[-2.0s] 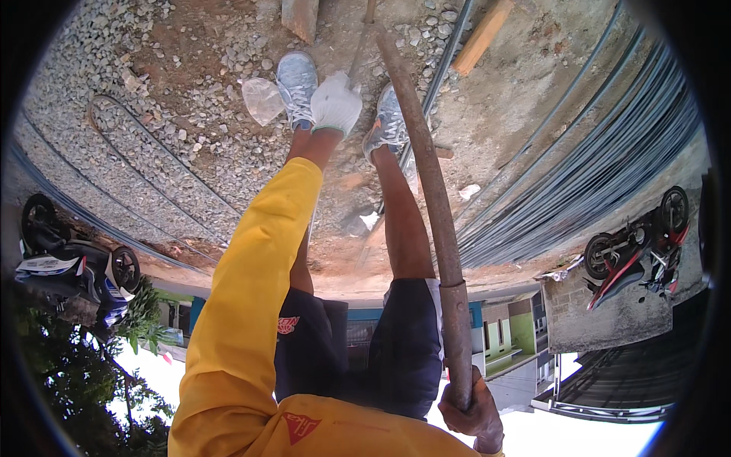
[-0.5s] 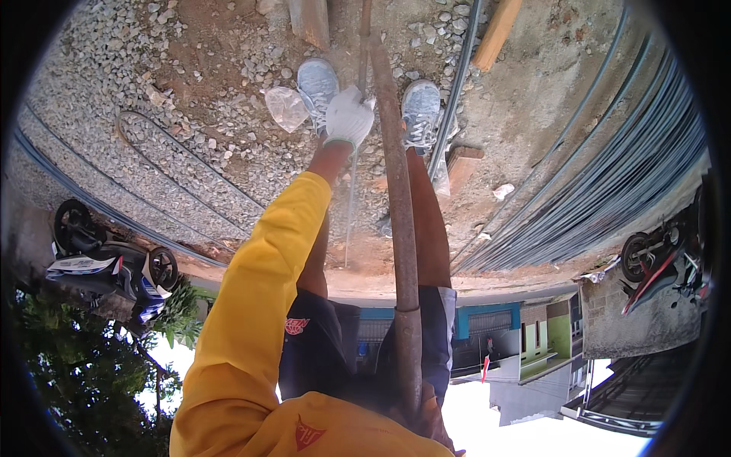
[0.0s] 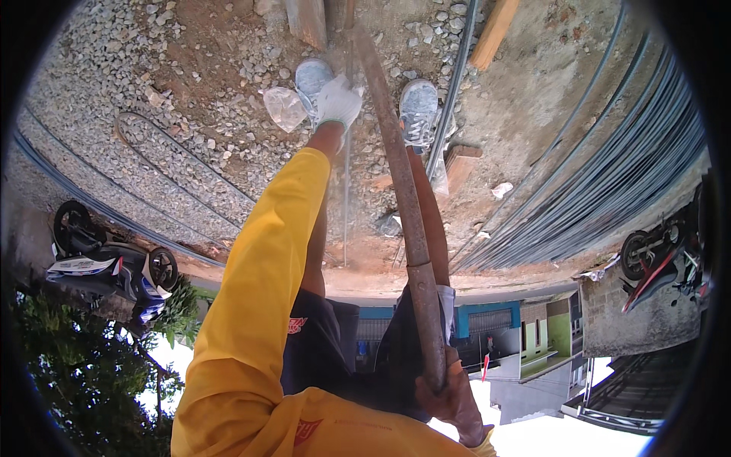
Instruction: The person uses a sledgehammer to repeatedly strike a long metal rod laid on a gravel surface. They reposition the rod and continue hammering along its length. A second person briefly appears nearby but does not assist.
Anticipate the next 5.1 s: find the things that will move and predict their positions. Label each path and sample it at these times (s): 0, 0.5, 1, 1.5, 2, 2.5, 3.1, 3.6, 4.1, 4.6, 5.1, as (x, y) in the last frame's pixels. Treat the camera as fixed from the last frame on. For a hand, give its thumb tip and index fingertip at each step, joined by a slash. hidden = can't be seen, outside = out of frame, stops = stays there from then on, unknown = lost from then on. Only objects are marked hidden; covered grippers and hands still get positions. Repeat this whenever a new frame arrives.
curved rusty metal pipe: (402, 189) (385, 198) (409, 283) (423, 258) (392, 240) (396, 256) (405, 232) (373, 259) (304, 242) (312, 230) (369, 252)
left hand: (356, 90)/(352, 91) (357, 87)/(350, 92) (437, 217)/(416, 219) (443, 197)/(429, 199) (420, 197)/(410, 200) (427, 199)/(418, 198) (433, 190)/(423, 186) (410, 197)/(403, 199) (347, 221)/(322, 214) (328, 236)/(310, 221) (389, 234)/(369, 222)
right hand: (413, 379)/(430, 345) (397, 362)/(415, 338) (396, 333)/(403, 320) (418, 319)/(426, 307) (391, 305)/(404, 290) (399, 301)/(412, 284) (409, 286)/(421, 276) (360, 318)/(371, 307) (251, 320)/(266, 315) (285, 294)/(304, 282) (356, 300)/(369, 287)

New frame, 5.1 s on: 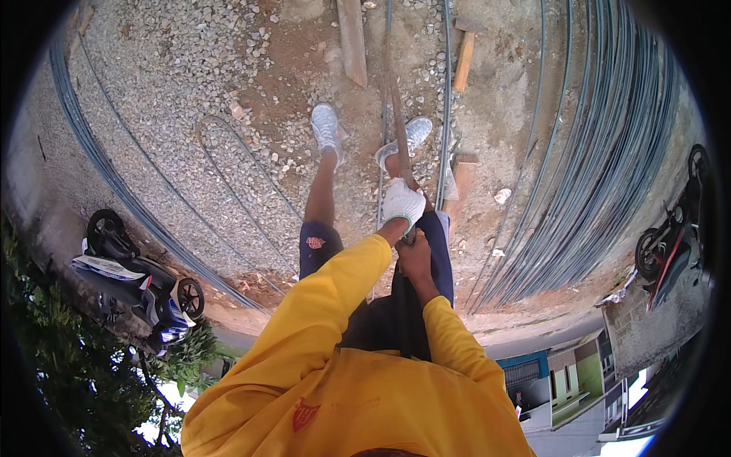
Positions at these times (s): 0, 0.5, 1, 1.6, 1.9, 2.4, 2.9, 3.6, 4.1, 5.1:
curved rusty metal pipe: (404, 160) (370, 154) (377, 151) (385, 166) (396, 153) (431, 164) (343, 122) (281, 60) stops
left hand: (415, 191)/(401, 187) (379, 189)/(367, 185) (392, 184)/(381, 183) (396, 194)/(386, 189) (410, 187)/(394, 183) (393, 200)/(403, 208) (315, 163)/(305, 163) (437, 267)/(437, 276) (471, 263)/(471, 267) (512, 316)/(517, 317)
right hand: (395, 241)/(403, 237) (345, 232)/(356, 230) (357, 229)/(370, 227) (372, 235)/(379, 230) (376, 235)/(382, 231) (382, 251)/(393, 254) (351, 214)/(362, 190) (587, 138)/(587, 135) (535, 191)/(531, 167) (558, 269)/(560, 249)

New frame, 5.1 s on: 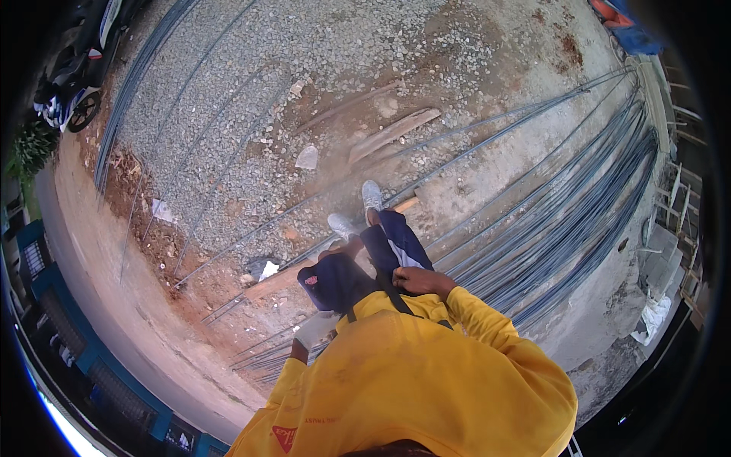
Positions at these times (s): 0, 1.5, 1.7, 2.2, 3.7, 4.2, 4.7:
long steel rebar rod: (405, 150) (404, 154) (390, 152) (384, 142) (400, 133) (389, 135) (386, 138)
wooden-handled sledgehammer: (409, 203) (409, 203) (409, 203) (409, 203) (406, 204) (412, 207) (410, 173)
left hand: (336, 319)/(335, 326) (317, 199)/(313, 193) (309, 197)/(305, 193) (309, 190)/(305, 189) (311, 187)/(300, 186) (316, 178)/(309, 183) (318, 182)/(308, 185)
right hand: (393, 283)/(395, 282) (424, 141)/(426, 142) (425, 131)/(425, 130) (419, 124)/(424, 123) (399, 206)/(411, 208) (417, 208)/(415, 205) (409, 181)/(420, 175)

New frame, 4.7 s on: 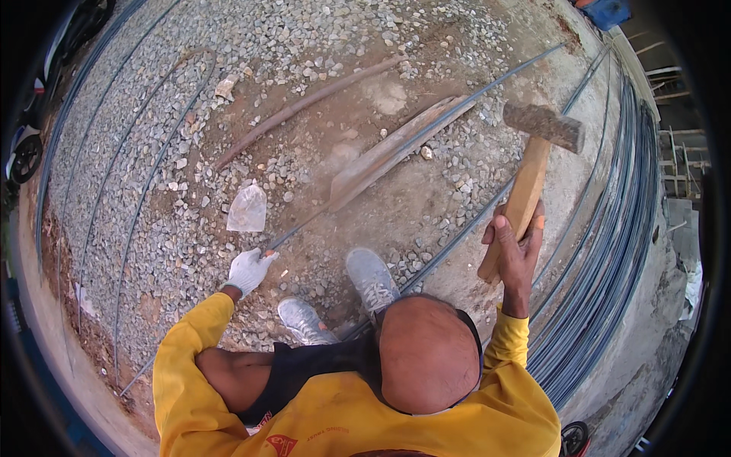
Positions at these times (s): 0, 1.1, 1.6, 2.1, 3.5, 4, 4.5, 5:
wooden-handled sledgehammer: (529, 183) (543, 126) (502, 158) (502, 199) (443, 201) (439, 212) stops
left hand: (276, 257)/(259, 265) (274, 257)/(261, 265) (274, 258)/(262, 266) (251, 247)/(241, 261) (261, 259)/(247, 264) (230, 270)/(217, 262) (242, 275)/(227, 282) (276, 250)/(260, 256)
right hand: (500, 218)/(518, 198) (506, 153)/(516, 137) (474, 186)/(487, 168) (472, 224)/(483, 212) (430, 218)/(434, 217) (420, 228)/(422, 229) stops

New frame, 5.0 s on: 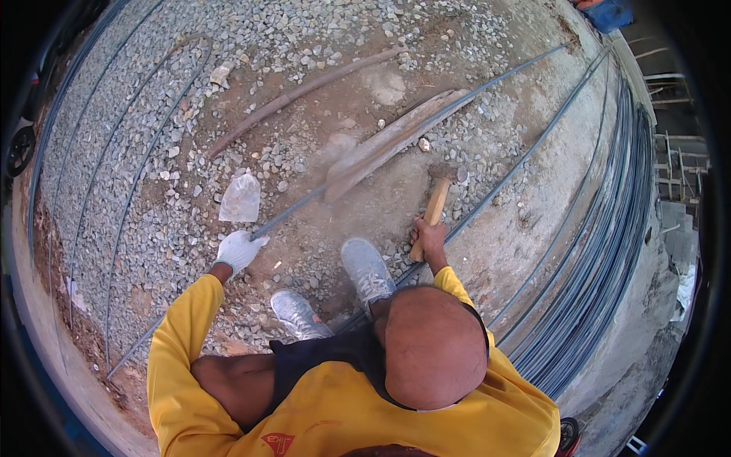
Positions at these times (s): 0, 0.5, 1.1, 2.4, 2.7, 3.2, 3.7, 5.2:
long steel rebar rod: (395, 142) (395, 137) (395, 144) (393, 144) (397, 144) (395, 138) (391, 127) (395, 154)
wooden-handled sledgehammer: (435, 206) (479, 167) (418, 187) (426, 164) (431, 217) (422, 238) (428, 237) (420, 181)
left hand: (269, 241)/(253, 247) (266, 239)/(253, 248) (266, 240)/(253, 248) (260, 253)/(249, 256) (262, 248)/(248, 251) (256, 235)/(250, 246) (262, 240)/(255, 253) (267, 254)/(250, 262)
right hand: (416, 218)/(419, 218) (456, 188)/(463, 180) (406, 207)/(413, 206) (419, 166)/(428, 163) (421, 244)/(427, 238) (417, 264)/(427, 257) (420, 265)/(426, 255) (407, 204)/(412, 202)

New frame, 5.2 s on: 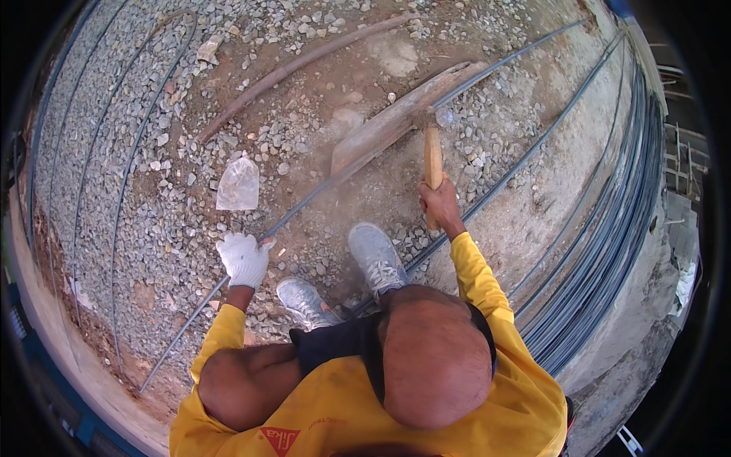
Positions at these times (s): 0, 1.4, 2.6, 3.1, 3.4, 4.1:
long steel rebar rod: (405, 129) (405, 118) (407, 119) (408, 112) (406, 108) (405, 105)
wooden-handled sledgehammer: (433, 160) (477, 164) (676, 135) (480, 195) (459, 217) (455, 217)
left hand: (270, 240)/(253, 250) (303, 211)/(288, 213) (300, 214)/(284, 214) (296, 216)/(282, 213) (284, 218)/(278, 221) (298, 206)/(292, 215)
right hand: (419, 184)/(424, 182) (453, 191)/(458, 187) (617, 106)/(617, 86) (461, 224)/(463, 220) (446, 244)/(449, 241) (450, 245)/(455, 238)

